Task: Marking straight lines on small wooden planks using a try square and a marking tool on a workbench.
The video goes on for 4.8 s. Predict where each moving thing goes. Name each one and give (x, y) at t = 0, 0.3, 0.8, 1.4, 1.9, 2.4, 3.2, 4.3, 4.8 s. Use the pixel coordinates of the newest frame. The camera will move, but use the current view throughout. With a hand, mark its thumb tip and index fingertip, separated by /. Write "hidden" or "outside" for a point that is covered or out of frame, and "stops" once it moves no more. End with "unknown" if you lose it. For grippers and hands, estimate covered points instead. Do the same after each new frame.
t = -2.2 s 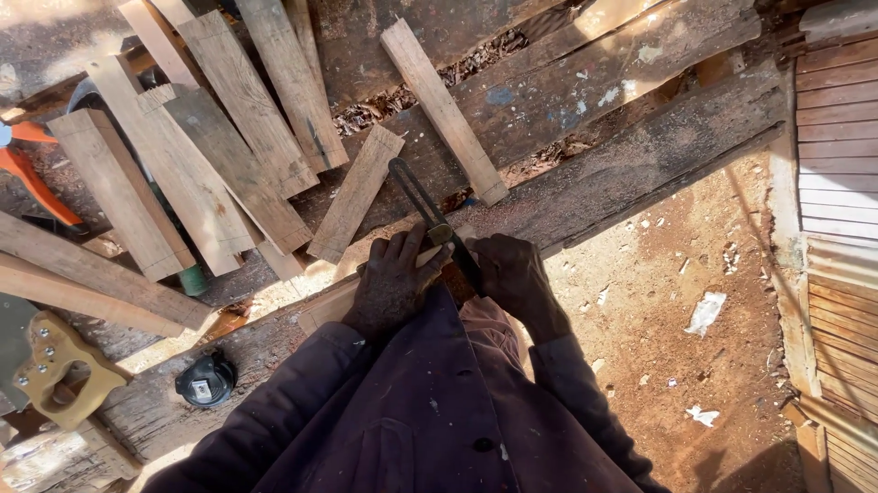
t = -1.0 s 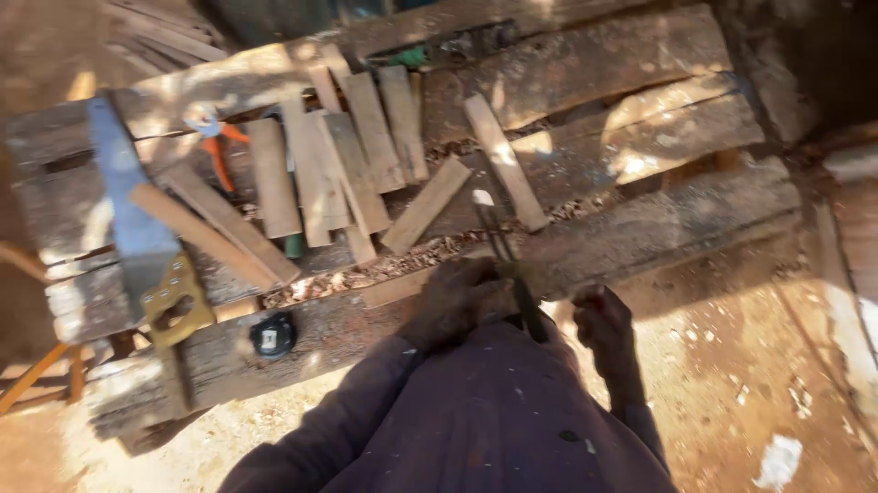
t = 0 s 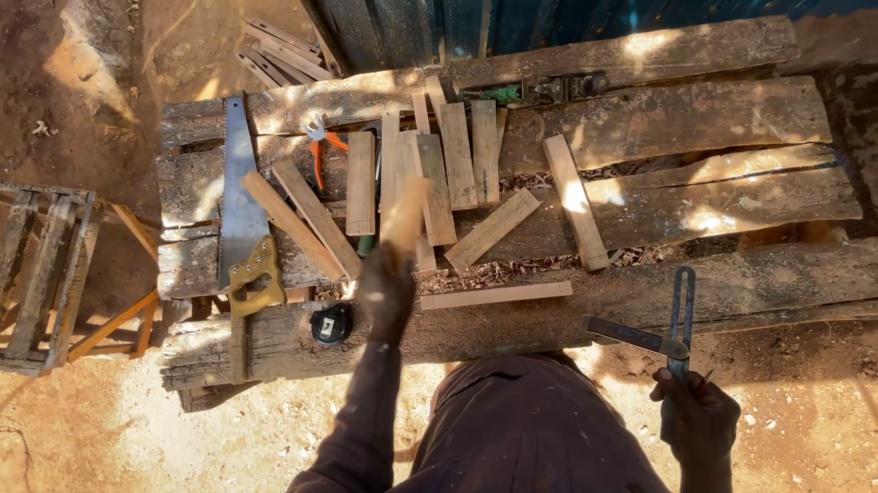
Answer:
metal try square with slotted blade: (674, 348) (671, 345) (660, 350) (629, 338) (571, 343) (555, 325) (558, 322) stops
red pencil: (705, 379) (699, 379) (687, 379) (660, 353) (598, 359) (567, 334) (572, 333) (573, 335) (578, 316)
small brown wooden plank: (402, 230) (297, 212) (291, 228) stops
small pale wooden plank: (495, 294) (495, 294) (496, 298) (507, 314) (505, 315) (509, 313) (514, 314) (509, 313) (499, 312)
left hand: (400, 247)/(397, 260) (300, 196)/(283, 204) (507, 308)/(505, 293) (578, 356)/(575, 306) (550, 348)/(557, 348) (545, 342)/(554, 308) (557, 340)/(567, 313) (554, 338)/(563, 314) (541, 336)/(557, 311)
right hand: (664, 378)/(664, 386) (657, 368)/(660, 381) (654, 364)/(643, 375) (621, 351)/(614, 361) (573, 353)/(575, 359) (548, 336)/(547, 336) (553, 334)/(548, 331) (561, 346)/(556, 335) (578, 317)/(581, 303)

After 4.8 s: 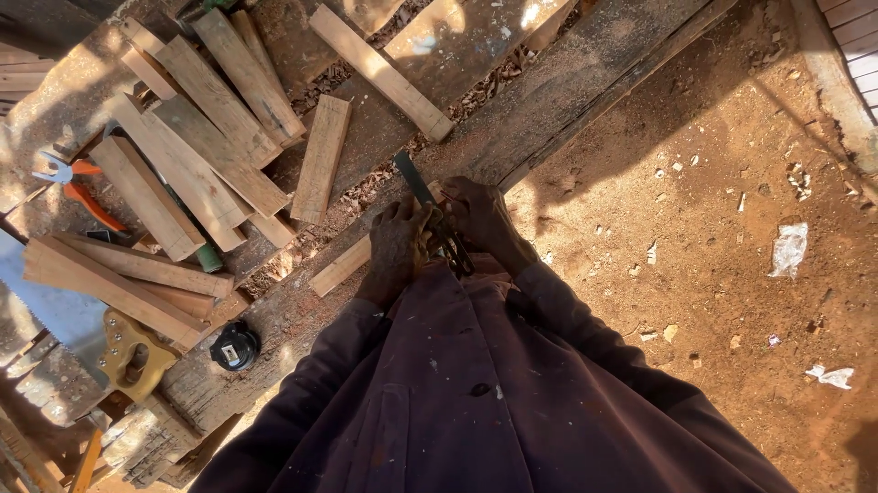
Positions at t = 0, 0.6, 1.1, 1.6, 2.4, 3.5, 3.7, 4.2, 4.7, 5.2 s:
metal try square with slotted blade: (432, 214) (431, 216) (431, 214) (431, 216) (504, 198) (457, 210) (422, 222) (413, 194) stops
red pencil: (446, 201) (448, 201) (449, 193) (456, 199) (538, 213) (492, 213) (479, 236) (465, 226) (473, 227) (472, 221)
small pale wooden plank: (376, 242) (373, 245) (374, 243) (374, 246) (380, 242) (368, 239) (370, 228) (366, 214) (365, 208) (362, 196)
left hand: (430, 237)/(431, 205) (431, 237)/(430, 204) (431, 239)/(429, 204) (431, 238)/(430, 204) (401, 250)/(381, 210) (435, 225)/(433, 207) (418, 230)/(416, 228) (409, 198)/(388, 172) (403, 203)/(406, 185) (401, 197)/(414, 179)
right hand: (446, 203)/(442, 187) (449, 198)/(447, 204) (445, 191)/(441, 196) (458, 196)/(453, 197) (517, 219)/(522, 222) (466, 211)/(469, 211) (462, 242)/(466, 236) (450, 236)/(460, 245) (455, 237)/(463, 243) (453, 230)/(459, 235)

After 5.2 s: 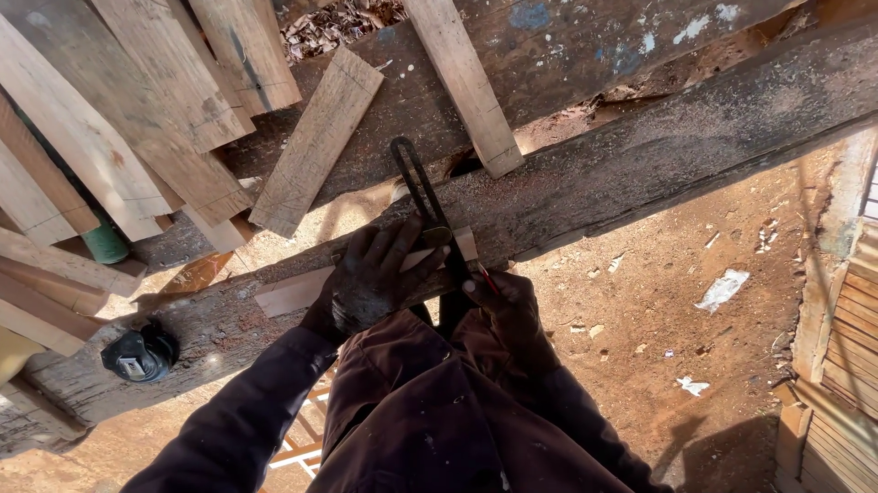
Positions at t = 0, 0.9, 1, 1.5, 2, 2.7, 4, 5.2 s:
metal try square with slotted blade: (438, 236) (437, 236) (437, 236) (438, 235) (439, 238) (438, 238) (438, 237) (452, 268)
red pencil: (487, 278) (486, 280) (487, 281) (487, 281) (493, 265) (479, 257) (472, 262) (680, 366)
small pale wooden plank: (366, 273) (367, 270) (368, 270) (367, 272) (366, 275) (366, 275) (364, 275) (352, 315)
left hand: (419, 271)/(445, 250) (424, 265)/(444, 250) (423, 265)/(444, 249) (423, 264)/(447, 247) (422, 264)/(447, 249) (424, 268)/(446, 252) (420, 267)/(444, 252) (426, 288)/(448, 277)
right hand: (460, 282)/(465, 289) (466, 290)/(469, 294) (465, 290)/(469, 293) (467, 289)/(470, 296) (505, 254)/(484, 277) (488, 264)/(478, 259) (477, 266)/(465, 264) (623, 364)/(629, 362)

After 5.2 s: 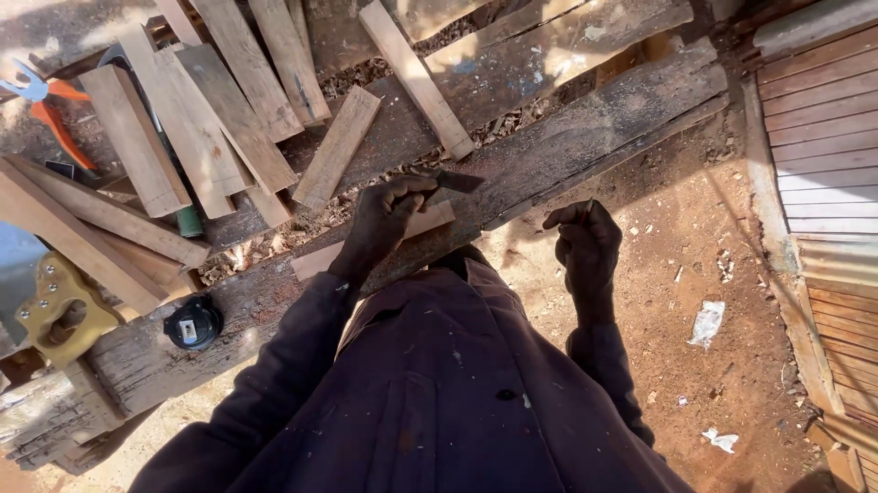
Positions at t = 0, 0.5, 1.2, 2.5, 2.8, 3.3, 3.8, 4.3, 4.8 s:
metal try square with slotted blade: (436, 181) (522, 270) (560, 242) (446, 231) stops
red pencil: (589, 208) (588, 220) (588, 235) (468, 234) (467, 232) (467, 232) (470, 216) (470, 216) (477, 227)
small pale wooden plank: (373, 241) (373, 241) (369, 159) (393, 240) (395, 239) (392, 238) (388, 240) stops
left hand: (421, 198)/(434, 189) (433, 235)/(437, 257) (383, 211)/(361, 187) (442, 249)/(451, 214) stops
right hand: (557, 223)/(559, 216) (512, 267)/(519, 263) (560, 235)/(558, 235) (451, 235)/(457, 242) (452, 235)/(457, 241) (456, 238)/(457, 236) (468, 209)/(460, 200) (470, 210)/(464, 210) (481, 229)/(477, 225)

